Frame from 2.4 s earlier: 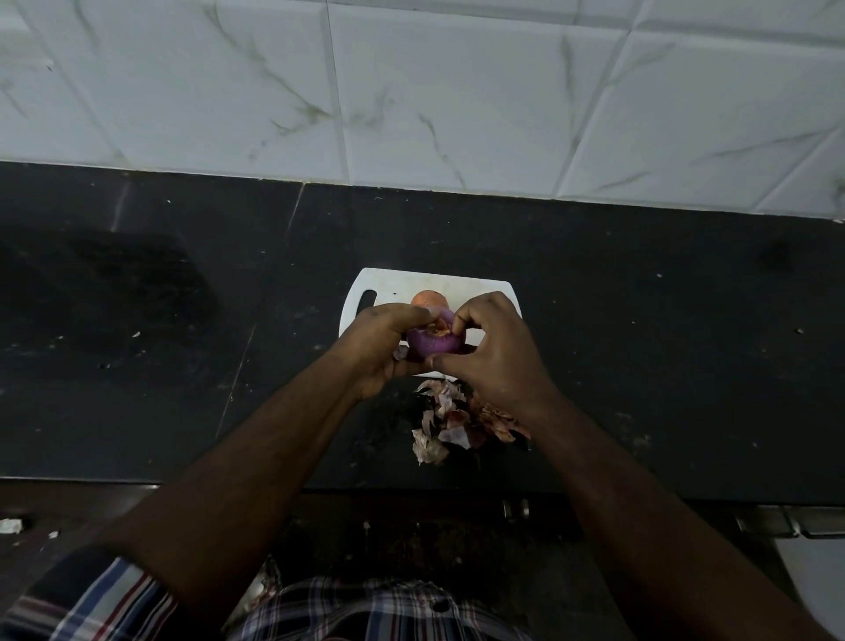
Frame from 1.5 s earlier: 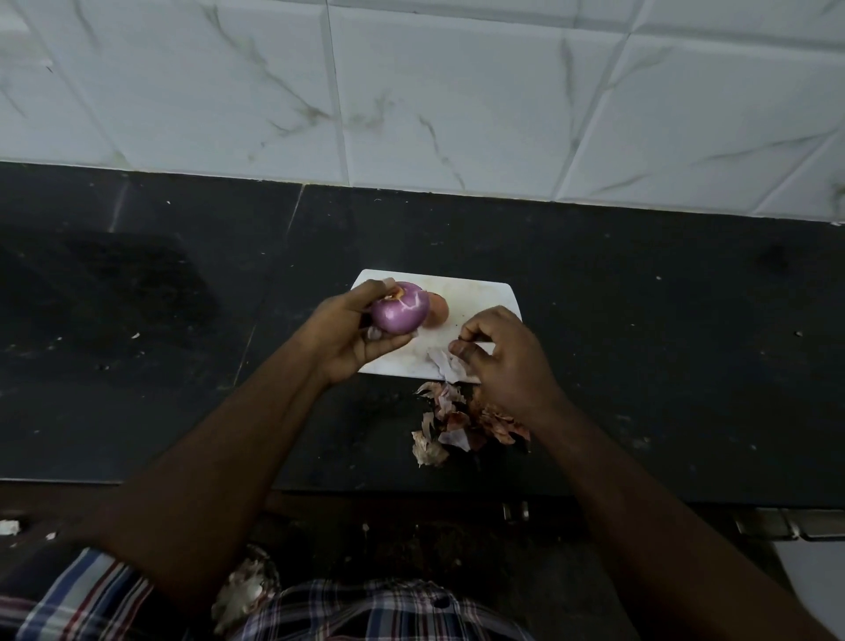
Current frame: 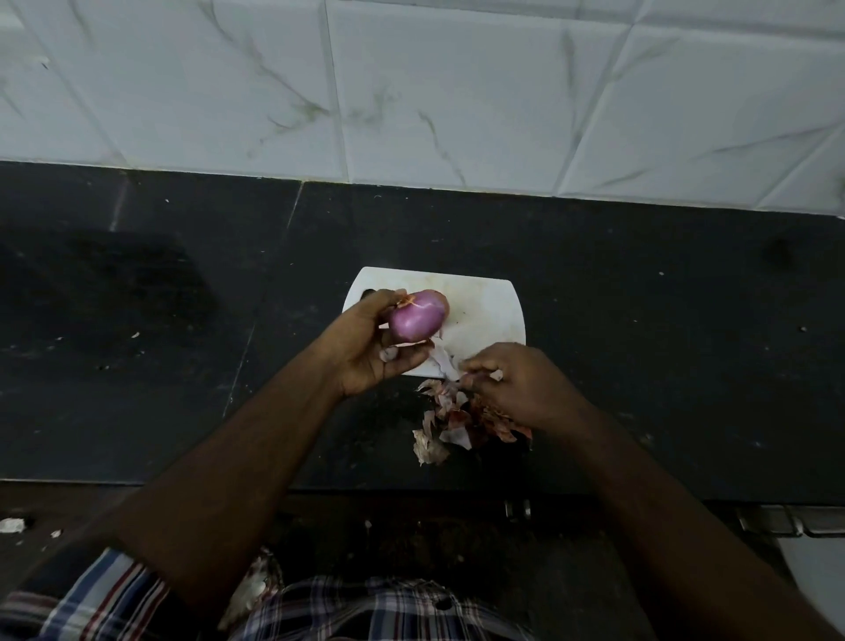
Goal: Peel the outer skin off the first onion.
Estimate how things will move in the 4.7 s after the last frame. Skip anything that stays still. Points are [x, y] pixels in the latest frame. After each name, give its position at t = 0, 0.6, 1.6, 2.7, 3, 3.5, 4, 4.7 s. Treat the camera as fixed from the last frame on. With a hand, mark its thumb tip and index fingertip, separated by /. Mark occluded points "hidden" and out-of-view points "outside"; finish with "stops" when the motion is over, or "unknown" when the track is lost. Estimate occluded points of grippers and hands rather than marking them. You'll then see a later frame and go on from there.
purple onion: [416, 316] [441, 342] [436, 341] [424, 332] [433, 343] [438, 342] [429, 345] [428, 350]
left hand: [409, 298]/[419, 314] [438, 322]/[439, 338] [439, 323]/[439, 332] [418, 319]/[431, 307] [435, 354]/[435, 323] [443, 355]/[440, 319] [440, 349]/[444, 324] [428, 321]/[444, 333]
right hand: [459, 380]/[457, 364] [432, 368]/[453, 335] [455, 342]/[454, 337] [480, 366]/[471, 342] [450, 351]/[446, 314] [470, 342]/[454, 321] [459, 330]/[452, 317] [432, 349]/[428, 306]

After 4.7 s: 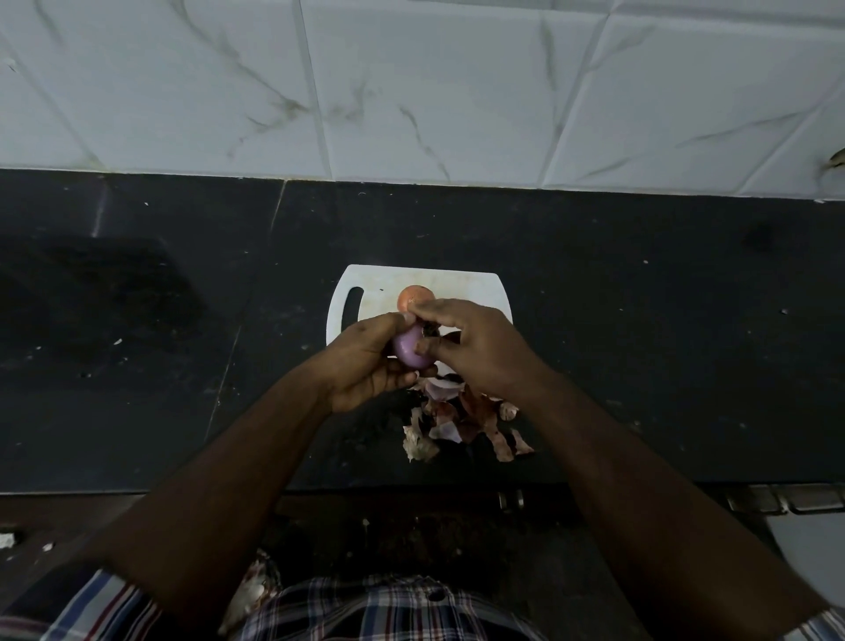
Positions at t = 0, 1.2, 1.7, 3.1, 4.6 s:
left hand: [414, 316]/[430, 328] [413, 321]/[435, 324] [431, 315]/[440, 313] [409, 327]/[424, 314] [401, 316]/[416, 309]
right hand: [418, 344]/[413, 301] [448, 338]/[439, 323] [442, 333]/[449, 355] [448, 343]/[444, 333] [462, 358]/[451, 351]

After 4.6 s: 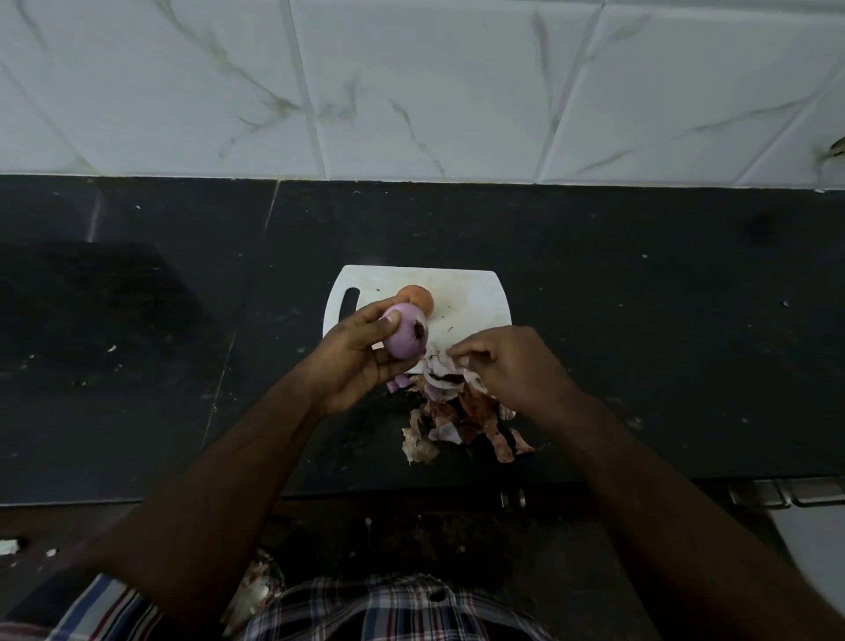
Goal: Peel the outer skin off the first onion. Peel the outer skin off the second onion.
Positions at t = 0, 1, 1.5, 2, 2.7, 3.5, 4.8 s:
purple onion: [404, 332] [364, 308] [364, 278] [368, 275] [393, 294] stops
orange-brown onion: [415, 301] [415, 301] [412, 302] [447, 288] [448, 317] [432, 346] [417, 347]
left hand: [398, 317]/[413, 309] [373, 288]/[373, 289] [372, 267]/[364, 267] [385, 261]/[367, 267] [414, 318]/[395, 270] [430, 334]/[443, 311] [417, 352]/[429, 328]
right hand: [460, 359]/[449, 351] [441, 320]/[442, 314] [402, 308]/[411, 262] [437, 308]/[437, 273] [434, 335]/[441, 290] [446, 325]/[444, 326] [426, 339]/[419, 319]

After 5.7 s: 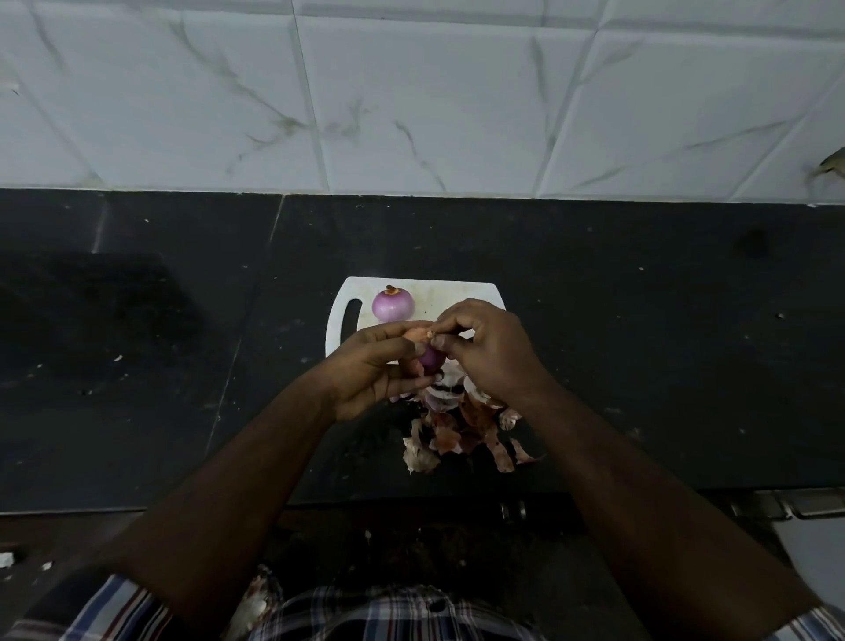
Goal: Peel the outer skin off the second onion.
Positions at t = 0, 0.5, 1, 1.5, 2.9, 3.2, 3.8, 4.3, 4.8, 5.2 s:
orange-brown onion: [424, 352] [421, 340] [421, 331] [415, 338] [410, 347] [421, 347] [419, 348] [417, 343] [426, 340] [423, 333]
left hand: [421, 354]/[440, 333] [418, 342]/[430, 318] [426, 335]/[421, 316] [403, 334]/[430, 317] [406, 332]/[426, 331] [411, 325]/[436, 331] [417, 317]/[438, 331] [411, 323]/[425, 330] [430, 333]/[436, 322] [429, 329]/[428, 315]
right hand: [437, 339]/[434, 334] [450, 318]/[439, 313] [436, 328]/[437, 300] [466, 339]/[454, 338] [456, 340]/[440, 320] [433, 344]/[424, 332] [442, 339]/[428, 321] [456, 332]/[456, 335] [434, 351]/[432, 319] [447, 338]/[453, 320]

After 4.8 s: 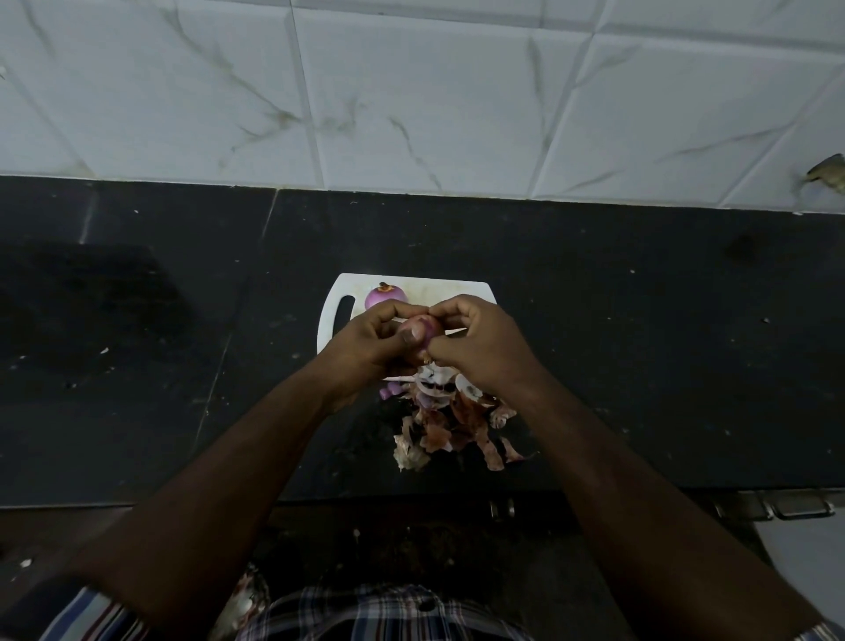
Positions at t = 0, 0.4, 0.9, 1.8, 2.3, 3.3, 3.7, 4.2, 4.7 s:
orange-brown onion: [419, 337] [415, 330] [409, 330] [415, 348] [417, 348] [430, 352] [422, 347] [427, 346] [428, 340]
left hand: [423, 331]/[429, 319] [422, 326]/[421, 312] [411, 328]/[413, 313] [415, 343]/[427, 326] [425, 352]/[420, 332] [427, 347]/[430, 326] [417, 351]/[425, 319] [414, 319]/[426, 331] [405, 315]/[431, 332]
right hand: [427, 348]/[425, 317] [440, 336]/[446, 318] [446, 334]/[452, 324] [471, 344]/[455, 334] [453, 332]/[442, 320] [417, 366]/[415, 317] [429, 338]/[422, 319] [414, 362]/[422, 320] [417, 344]/[428, 315]

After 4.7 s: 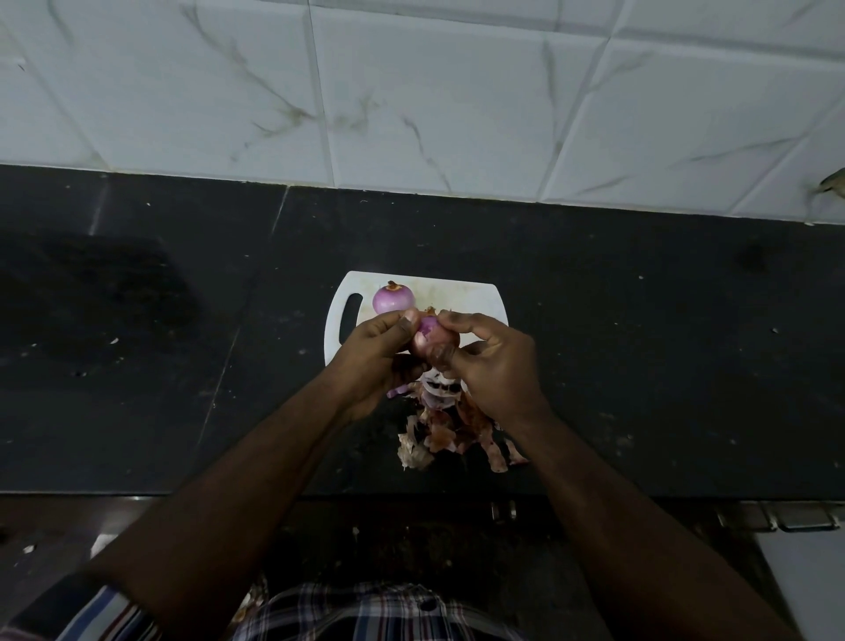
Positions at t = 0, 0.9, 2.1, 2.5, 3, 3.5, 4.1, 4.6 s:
orange-brown onion: [436, 340] [433, 342] [432, 341] [432, 340] [433, 341] [426, 340] [430, 327] [426, 321]
left hand: [413, 315]/[439, 332] [427, 302]/[438, 337] [427, 300]/[436, 335] [428, 302]/[436, 334] [427, 301]/[439, 333] [420, 307]/[429, 337] [420, 310]/[440, 320] [417, 313]/[437, 307]
right hand: [425, 344]/[437, 315] [425, 360]/[446, 326] [425, 358]/[449, 326] [427, 358]/[451, 326] [427, 359]/[453, 333] [444, 341]/[452, 319] [437, 344]/[433, 298] [445, 332]/[445, 300]

